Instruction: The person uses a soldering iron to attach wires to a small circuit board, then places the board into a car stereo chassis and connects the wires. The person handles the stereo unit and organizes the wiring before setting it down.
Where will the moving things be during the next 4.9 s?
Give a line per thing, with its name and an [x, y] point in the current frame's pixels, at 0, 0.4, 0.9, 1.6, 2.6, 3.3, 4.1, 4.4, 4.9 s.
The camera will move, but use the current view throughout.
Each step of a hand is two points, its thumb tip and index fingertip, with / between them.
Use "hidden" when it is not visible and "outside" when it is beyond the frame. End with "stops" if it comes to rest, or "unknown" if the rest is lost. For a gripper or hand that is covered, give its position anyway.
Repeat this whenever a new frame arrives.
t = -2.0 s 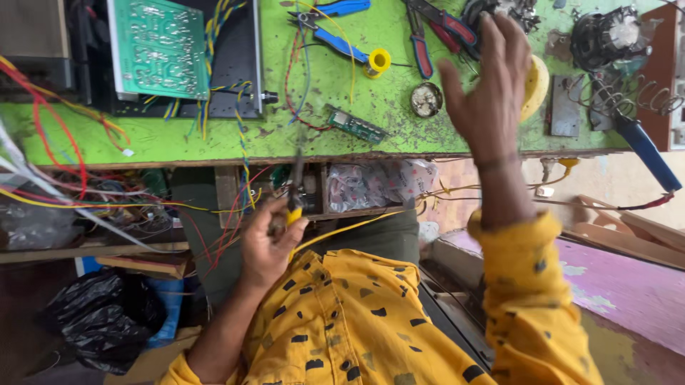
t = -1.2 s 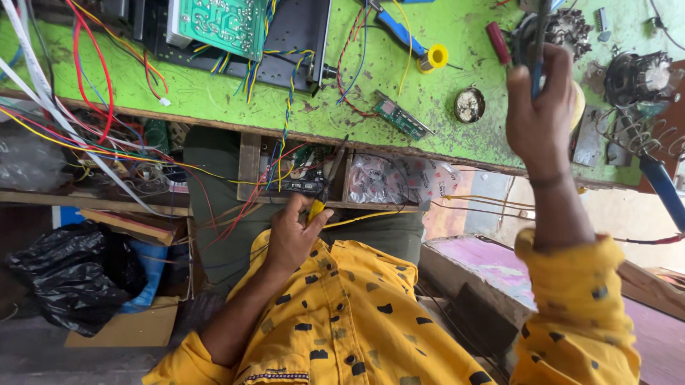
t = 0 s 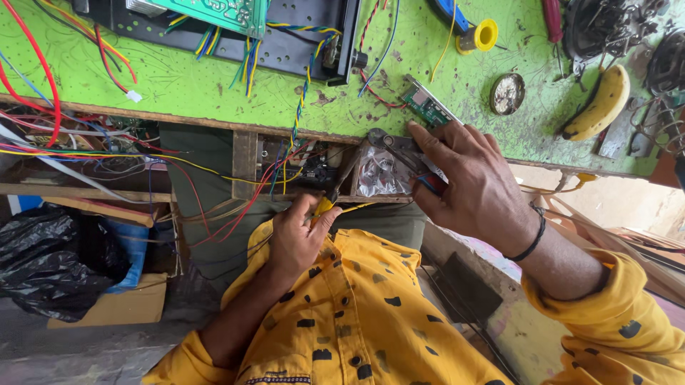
right hand: [417, 187]/[411, 125] [421, 184]/[413, 133] [417, 190]/[404, 123] [406, 196]/[400, 123] [408, 197]/[396, 126] [406, 191]/[391, 126] [407, 200]/[392, 126] [404, 196]/[392, 129] [403, 198]/[397, 123]

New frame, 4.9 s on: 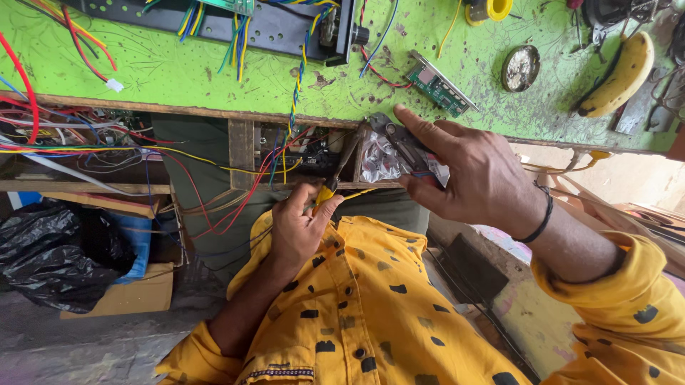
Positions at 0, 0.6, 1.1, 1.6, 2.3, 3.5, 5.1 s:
yellow soldering iron: [325, 194] [325, 194] [324, 194] [325, 192] [318, 186] [322, 187] [343, 172]
wire cutter with red and dark blue handles: [413, 153] [405, 156] [401, 159] [406, 162] [388, 163] [389, 170] hidden
left hand: [338, 198]/[320, 198] [338, 199]/[321, 199] [337, 200]/[322, 198] [337, 198]/[321, 196] [330, 192]/[319, 181] [337, 191]/[317, 194] [351, 184]/[350, 176]
right hand: [407, 183]/[400, 105] [405, 185]/[396, 105] [396, 192]/[395, 106] [396, 183]/[384, 108] [373, 182]/[390, 104] [374, 182]/[376, 103] unknown

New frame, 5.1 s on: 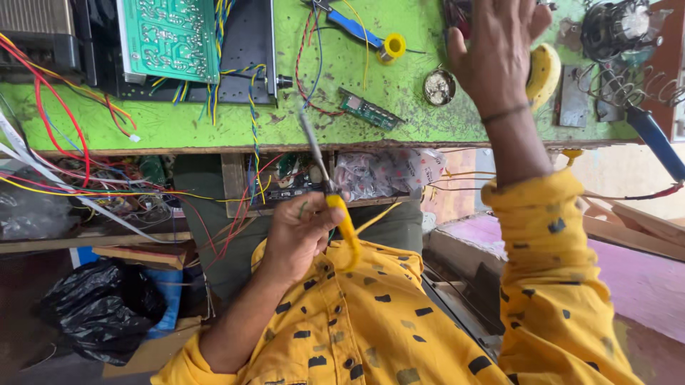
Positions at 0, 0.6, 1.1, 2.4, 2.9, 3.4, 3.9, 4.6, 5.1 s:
yellow soldering iron: [335, 203] [517, 224] [515, 148] [490, 134] [488, 133] [488, 131] [489, 133] [547, 167] [544, 191]
short green wire: hidden hidden [340, 190] [325, 204] [325, 203] [325, 205] [325, 205] [364, 137] [370, 135]
left hand: [342, 212]/[343, 206] [412, 219]/[413, 194] [336, 193]/[339, 203] [324, 211]/[318, 201] [324, 212]/[318, 202] [324, 212]/[316, 203] [324, 213]/[316, 204] [363, 146]/[347, 152] [366, 149]/[351, 154]

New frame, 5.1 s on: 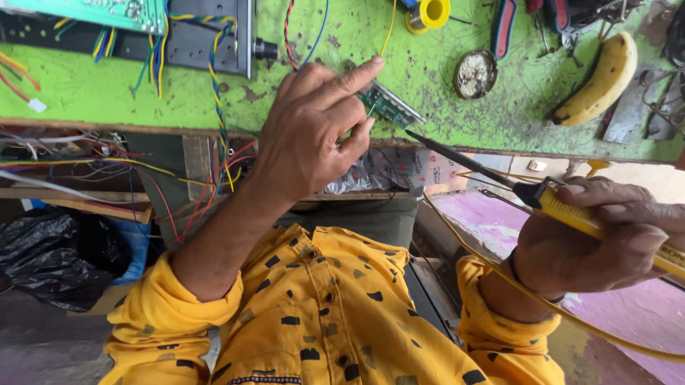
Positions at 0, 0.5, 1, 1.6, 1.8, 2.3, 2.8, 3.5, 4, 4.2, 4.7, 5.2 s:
yellow soldering iron: [552, 203] [531, 196] [528, 186] [524, 184] [524, 185] [527, 183] [523, 185] [521, 182] [520, 182] stops
short green wire: [371, 110] [363, 131] [369, 131] stops
left hand: [364, 126]/[345, 131] [360, 148]/[352, 140] [366, 147]/[354, 142] [366, 146]/[354, 141] [367, 146]/[355, 142] [367, 146]/[352, 143] stops
right hand: [653, 245]/[611, 210] [644, 227]/[592, 202] [639, 211]/[590, 187] [625, 209]/[585, 186] [626, 210]/[587, 187] [629, 211]/[583, 187] [626, 210]/[587, 186] [624, 208]/[589, 185] [622, 205]/[585, 187] [625, 205]/[583, 185] [628, 205]/[583, 186] [612, 199]/[587, 180]

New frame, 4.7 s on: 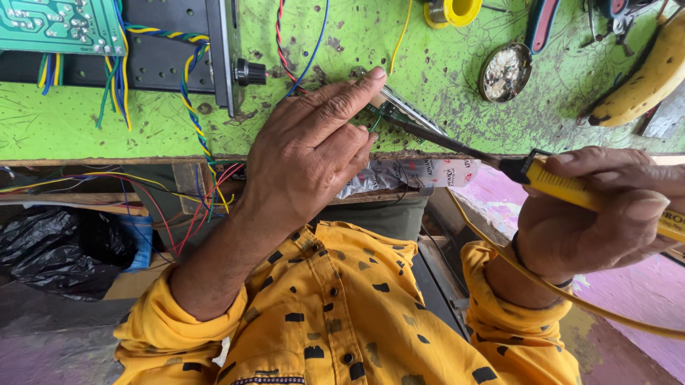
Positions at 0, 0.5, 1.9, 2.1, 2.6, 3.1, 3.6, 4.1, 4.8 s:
yellow soldering iron: [541, 175] [540, 171] [541, 175] [539, 174] [629, 197] [601, 144] [598, 133] [601, 127] [583, 188]
left hand: [371, 140]/[354, 142] [370, 141]/[352, 144] [372, 141]/[354, 144] [372, 141]/[354, 144] [371, 139]/[354, 142] [364, 137]/[353, 137] [367, 138]/[355, 137] [368, 138]/[355, 138] [382, 134]/[372, 119]
right hand: [658, 210]/[608, 183] [641, 202]/[614, 176] [659, 209]/[615, 179] [660, 206]/[613, 178] outside/[668, 194] outside/[648, 164] outside/[655, 150] outside/[656, 138] [607, 181]/[679, 175]

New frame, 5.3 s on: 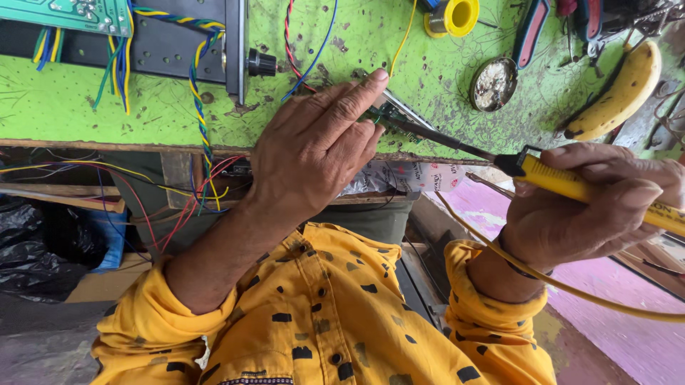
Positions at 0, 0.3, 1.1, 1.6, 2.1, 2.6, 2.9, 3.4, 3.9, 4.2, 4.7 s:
left hand: [373, 131]/[370, 117] [373, 131]/[365, 125] [372, 130]/[362, 127] stops
right hand: [653, 193]/[601, 173] [651, 193]/[601, 174] [651, 197]/[603, 177] [663, 212]/[604, 179] [654, 206]/[604, 180] [649, 198]/[600, 177] [651, 199]/[602, 178] [649, 200]/[608, 178] [650, 212]/[603, 184] [649, 209]/[604, 184] [646, 203]/[602, 182]

